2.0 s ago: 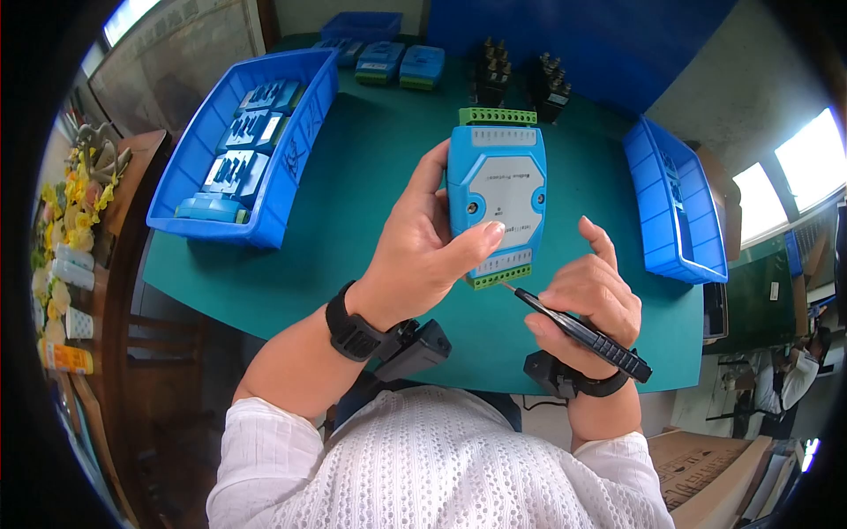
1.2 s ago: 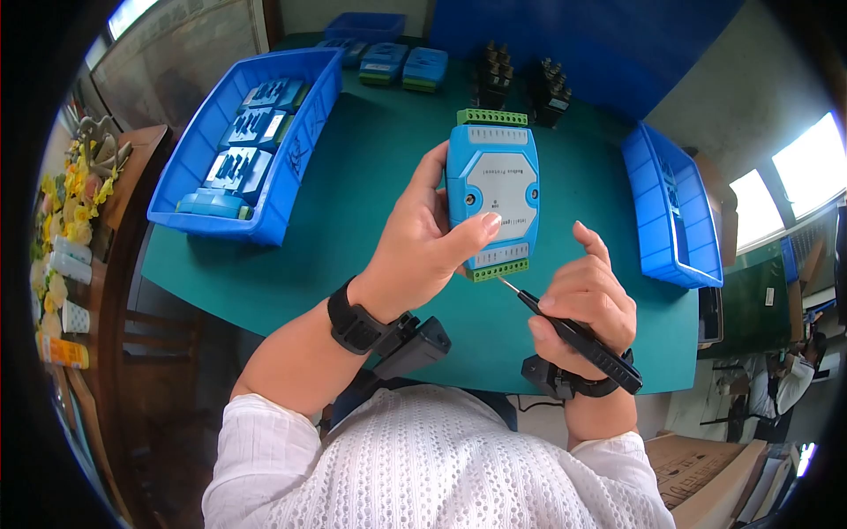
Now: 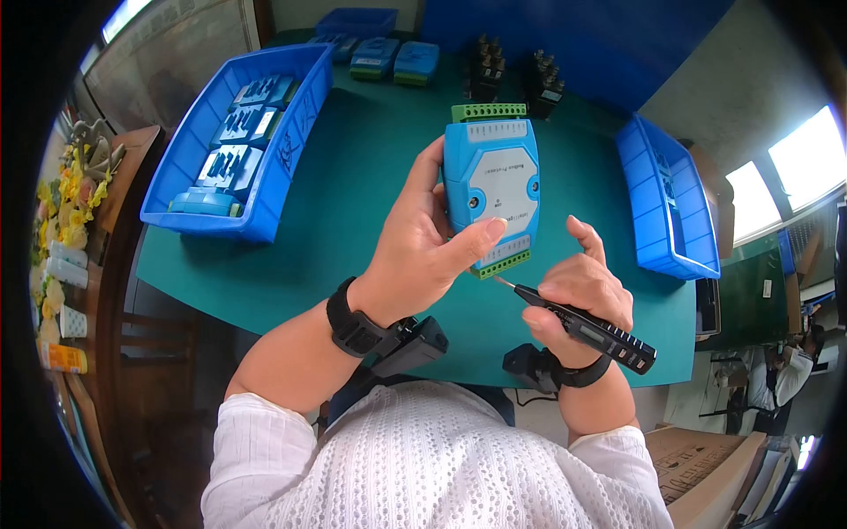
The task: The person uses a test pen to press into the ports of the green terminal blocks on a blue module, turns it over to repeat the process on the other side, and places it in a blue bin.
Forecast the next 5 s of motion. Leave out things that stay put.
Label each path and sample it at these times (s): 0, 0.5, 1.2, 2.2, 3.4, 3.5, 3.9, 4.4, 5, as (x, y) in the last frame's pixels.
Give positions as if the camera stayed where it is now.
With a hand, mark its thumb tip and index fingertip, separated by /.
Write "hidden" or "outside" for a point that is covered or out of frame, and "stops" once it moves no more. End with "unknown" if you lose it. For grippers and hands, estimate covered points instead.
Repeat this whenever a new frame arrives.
black test pen: (584, 327) (578, 322) (582, 316) (583, 313) (638, 251) (643, 255) (647, 277) (633, 281) (625, 281)
left hand: (506, 228)/(468, 138) (505, 231)/(466, 139) (505, 231)/(456, 131) (510, 237)/(457, 131) (448, 169)/(477, 168) (452, 167)/(485, 169) (454, 169)/(499, 180) (460, 173)/(499, 186) (458, 177)/(489, 184)
right hand: (505, 314)/(544, 298) (500, 306)/(538, 291) (517, 286)/(540, 287) (511, 298)/(540, 284) (620, 222)/(614, 208) (627, 227)/(618, 211) (637, 264)/(620, 244) (600, 260)/(605, 245) (586, 261)/(594, 245)

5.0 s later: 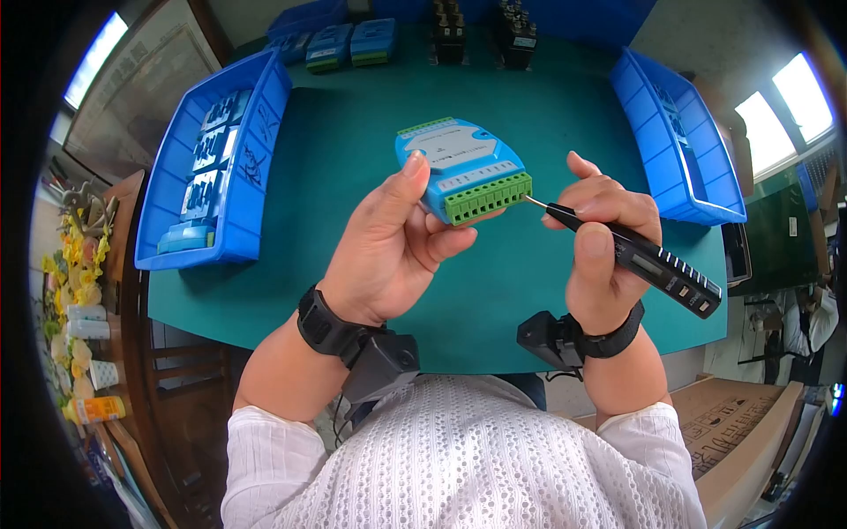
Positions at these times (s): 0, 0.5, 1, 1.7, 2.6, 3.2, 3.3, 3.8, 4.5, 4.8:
blue module with green terminal blocks: (462, 168) (459, 168) (455, 169) (453, 168) (449, 169) (448, 169) (447, 170) (444, 164) (480, 170) (464, 155)
black test pen: (630, 253) (624, 257) (619, 259) (619, 265) (605, 275) (589, 276) (589, 277) (599, 281) (607, 237) (541, 239)
left hand: (405, 155)/(453, 153) (406, 156)/(454, 154) (413, 157)/(454, 165) (404, 160)/(453, 157) (418, 160)/(452, 162) (418, 165)/(450, 162) (418, 165)/(450, 162) (426, 166)/(439, 155) (474, 222)/(430, 104) (469, 207)/(414, 110)
right hand: (575, 231)/(583, 208) (568, 236)/(577, 216) (565, 239)/(574, 219) (563, 254)/(573, 229) (541, 267)/(558, 239) (523, 273)/(540, 241) (523, 275)/(540, 243) (547, 288)/(553, 245) (581, 182)/(582, 169) (482, 231)/(515, 182)

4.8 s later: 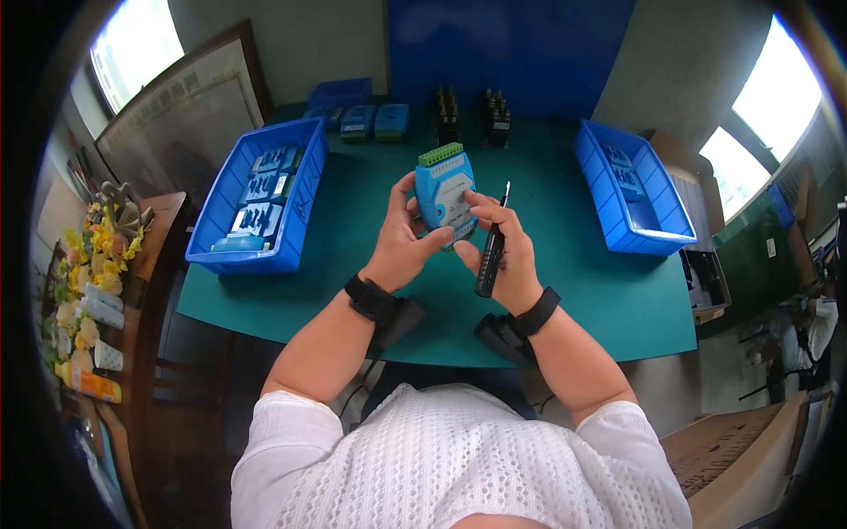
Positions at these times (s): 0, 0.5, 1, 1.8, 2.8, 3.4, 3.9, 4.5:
blue module with green terminal blocks: (446, 194) (484, 203) (472, 206) (465, 210) (636, 200) (639, 211) stops
black test pen: (494, 246) (509, 232) (525, 221) (502, 212) (639, 190) (640, 192) (644, 198) (555, 208)
left hand: (451, 230)/(421, 174) (450, 253)/(460, 193) (457, 236)/(457, 210) (453, 231)/(454, 210) (457, 241)/(466, 214) (446, 230)/(446, 194) (254, 177)/(256, 154) (246, 259)/(253, 231)
right hand: (458, 243)/(476, 212) (473, 223)/(509, 185) (501, 210)/(496, 182) (479, 230)/(490, 188) (633, 205)/(647, 194) (664, 160)/(668, 143) (623, 181)/(603, 160) (529, 196)/(518, 191)

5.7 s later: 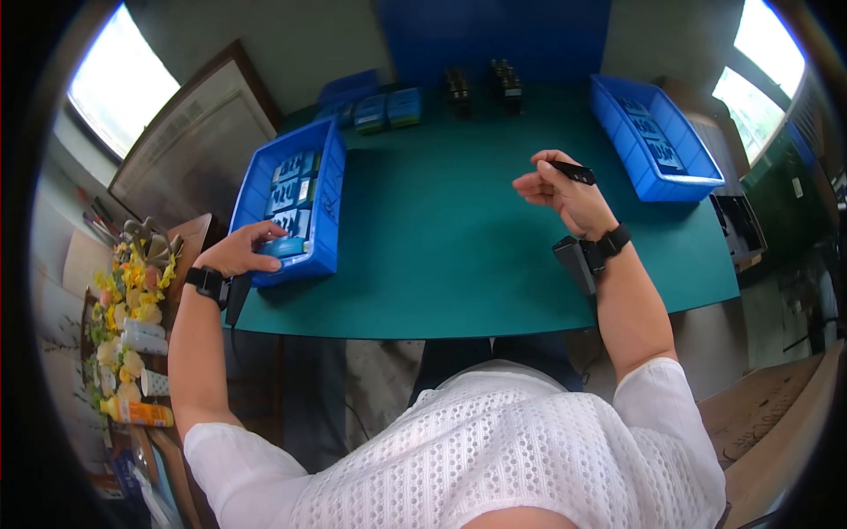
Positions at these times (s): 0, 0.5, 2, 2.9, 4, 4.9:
black test pen: (566, 169) (567, 170) (570, 185) (567, 185) (556, 180) (521, 226)
blue module with green terminal blocks: (281, 246) (236, 185) (514, 218) (512, 221) (479, 188) (456, 225)
left hand: (279, 270)/(285, 236) (227, 194)/(227, 169) (493, 209)/(507, 206) (493, 210)/(501, 208) (417, 179)/(432, 160) (415, 186)/(438, 180)
right hand: (542, 159)/(533, 162) (541, 160)/(533, 162) (534, 174)/(545, 171) (534, 174)/(539, 171) (524, 186)/(525, 171) (486, 254)/(491, 237)

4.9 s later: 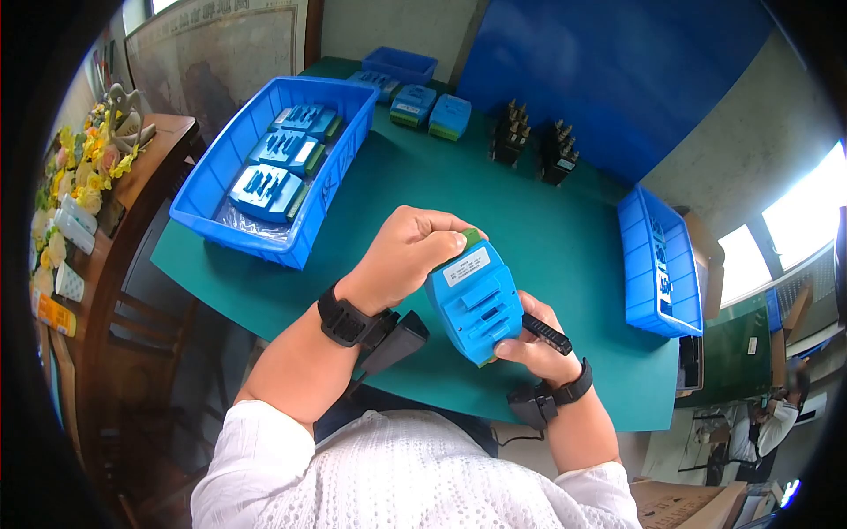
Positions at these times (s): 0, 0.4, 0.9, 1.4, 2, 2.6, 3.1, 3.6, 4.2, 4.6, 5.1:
black test pen: (540, 329) (544, 333) (570, 320) (556, 332) (562, 336) (547, 324) stops
blue module with green terminal blocks: (475, 298) (475, 299) (530, 246) (506, 260) (511, 253) (503, 251) stops
left hand: (459, 240)/(482, 241) (461, 238)/(483, 239) (511, 271)/(501, 229) (503, 275)/(511, 239) (478, 235)/(502, 214) (474, 225)/(496, 211) (468, 221)/(493, 217) (470, 226)/(494, 214) stops
right hand: (494, 344)/(501, 322) (496, 344)/(506, 320) (536, 292)/(563, 284) (512, 307)/(547, 299) (513, 327)/(555, 301) (503, 316)/(541, 280) (502, 318)/(537, 283) stops

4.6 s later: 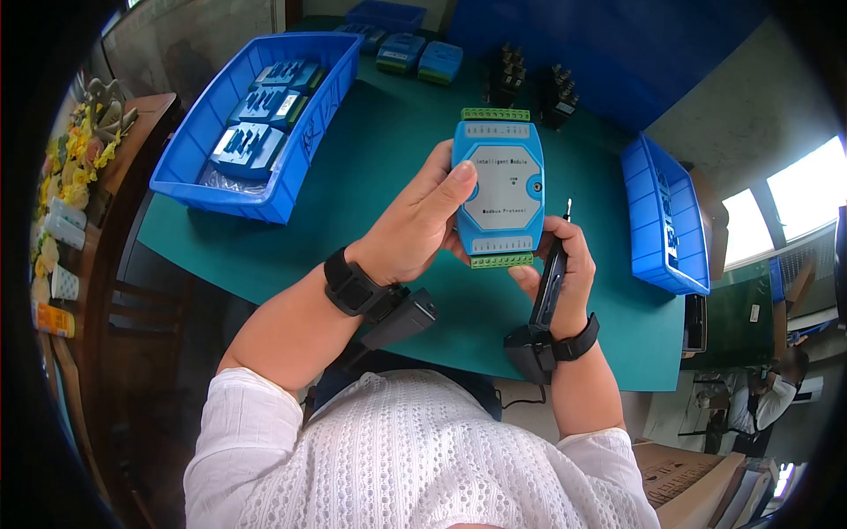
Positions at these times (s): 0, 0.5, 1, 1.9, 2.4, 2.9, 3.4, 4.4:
black test pen: (551, 274) (550, 273) (563, 268) (673, 246) (646, 222) (639, 222) (622, 219) (653, 260)
blue module with green terminal blocks: (499, 188) (497, 187) (488, 187) (512, 223) (522, 240) (517, 209) (515, 205) (528, 222)
left hand: (470, 163)/(488, 147) (468, 161)/(485, 151) (451, 150)/(495, 166) (499, 205)/(500, 182) (521, 236)/(517, 190) (509, 214)/(510, 178) (504, 217)/(506, 174) (503, 245)/(533, 208)
right hand: (502, 266)/(539, 220) (503, 261)/(537, 219) (533, 239)/(555, 208) (702, 236)/(662, 218) (647, 201)/(630, 203) (636, 199)/(618, 202) (637, 203)/(601, 192) (673, 247)/(655, 246)

